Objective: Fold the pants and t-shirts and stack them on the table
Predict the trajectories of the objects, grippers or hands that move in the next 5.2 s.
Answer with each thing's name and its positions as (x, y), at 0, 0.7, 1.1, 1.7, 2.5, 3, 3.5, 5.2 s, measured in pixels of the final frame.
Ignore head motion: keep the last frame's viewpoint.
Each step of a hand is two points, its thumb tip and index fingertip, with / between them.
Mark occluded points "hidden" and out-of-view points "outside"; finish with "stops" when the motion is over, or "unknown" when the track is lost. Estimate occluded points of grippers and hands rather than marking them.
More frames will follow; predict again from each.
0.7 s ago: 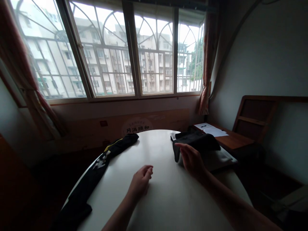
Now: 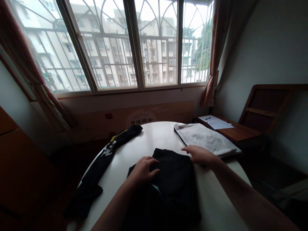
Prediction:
plain black t-shirt: (169, 186) (164, 193) (164, 187) (157, 180) (167, 194) (172, 187) (150, 145) (155, 166)
left hand: (158, 172)/(159, 165) (162, 164)/(162, 154) (153, 160)/(153, 154) (137, 153)/(138, 147) (162, 161)/(160, 163) (165, 175)/(166, 156) (149, 203)/(170, 184) (156, 195)/(160, 186)
right hand: (192, 158)/(180, 150) (166, 171)/(159, 165) (175, 152)/(170, 143) (183, 146)/(177, 141) (165, 179)/(163, 182) (179, 144)/(177, 145) unknown

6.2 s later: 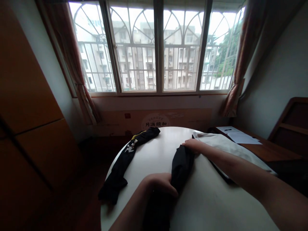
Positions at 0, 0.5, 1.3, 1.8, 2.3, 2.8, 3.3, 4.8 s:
plain black t-shirt: (178, 175) (180, 182) (125, 146) (130, 155) (131, 159) (140, 161) stops
off-white t-shirt: (229, 147) (229, 147) (229, 147) (229, 147) (229, 147) (229, 147) (237, 150) (175, 192)
right hand: (190, 150)/(183, 146) (190, 146)/(186, 145) (164, 121)/(161, 119) (151, 140)/(148, 132) (169, 146)/(165, 139) (210, 151)/(215, 154) (218, 143)/(217, 148) (197, 151)/(200, 152)

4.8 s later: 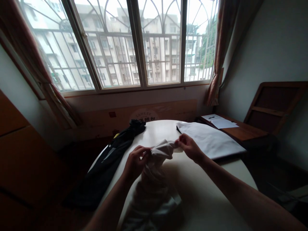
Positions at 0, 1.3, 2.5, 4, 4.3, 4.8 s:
off-white t-shirt: (154, 186) (163, 180) (157, 190) (157, 187) (156, 185) (164, 130)
left hand: (150, 154)/(153, 152) (161, 160)/(158, 149) (144, 150)/(144, 150) (153, 158)/(155, 158) (152, 158)/(153, 162) (119, 51)/(126, 67)
right hand: (176, 142)/(179, 143) (173, 142)/(167, 145) (175, 144)/(175, 146) (171, 166)/(170, 163) (173, 167)/(173, 164) (200, 51)/(209, 63)

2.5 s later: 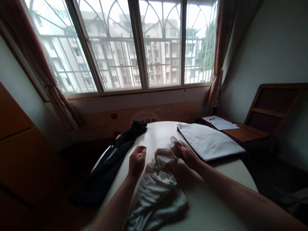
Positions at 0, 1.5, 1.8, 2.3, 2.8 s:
off-white t-shirt: (159, 189) (159, 190) (160, 196) (178, 137) (181, 22)
left hand: (146, 149)/(146, 149) (154, 158)/(157, 157) (154, 157)/(154, 161) (126, 59)/(132, 73) unknown
right hand: (176, 144)/(176, 146) (172, 166)/(171, 163) (174, 166)/(174, 163) (197, 58)/(205, 68) unknown

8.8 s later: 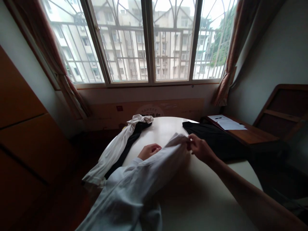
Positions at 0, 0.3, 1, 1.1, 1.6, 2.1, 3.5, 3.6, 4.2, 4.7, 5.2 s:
bright white t-shirt: (142, 183) (178, 168) (175, 174) (176, 174) (173, 173) (174, 169) (172, 173) stops
left hand: (163, 149)/(161, 151) (150, 136)/(153, 142) (173, 155)/(170, 155) (173, 153)/(169, 155) (166, 144)/(165, 147) (158, 140)/(158, 141) (151, 143)/(153, 142) (153, 146)/(155, 144) (152, 155)/(156, 152) (151, 154)/(155, 143) (150, 140)/(148, 141)
right hand: (187, 143)/(186, 142) (241, 125)/(236, 123) (180, 153)/(174, 144) (182, 149)/(176, 140) (182, 148)/(177, 140) (193, 142)/(192, 139) (191, 141)/(188, 134) (188, 145)/(184, 137) (189, 156)/(189, 150) (192, 145)/(189, 145) (196, 134)/(193, 138)

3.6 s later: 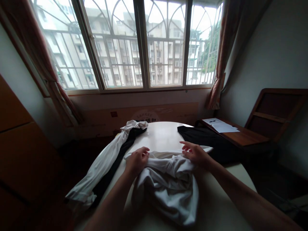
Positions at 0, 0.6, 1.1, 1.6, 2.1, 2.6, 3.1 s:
left hand: (147, 154)/(150, 152) (146, 164)/(151, 160) (146, 162)/(149, 150) (143, 147)/(142, 149) (147, 149)/(144, 155) (152, 156)/(150, 164) (151, 160)/(151, 164)
right hand: (183, 151)/(179, 143) (185, 163)/(184, 156) (187, 151)/(184, 150) (191, 140)/(188, 143) (188, 142)/(187, 148) (179, 155)/(178, 158) (178, 156)/(179, 160)

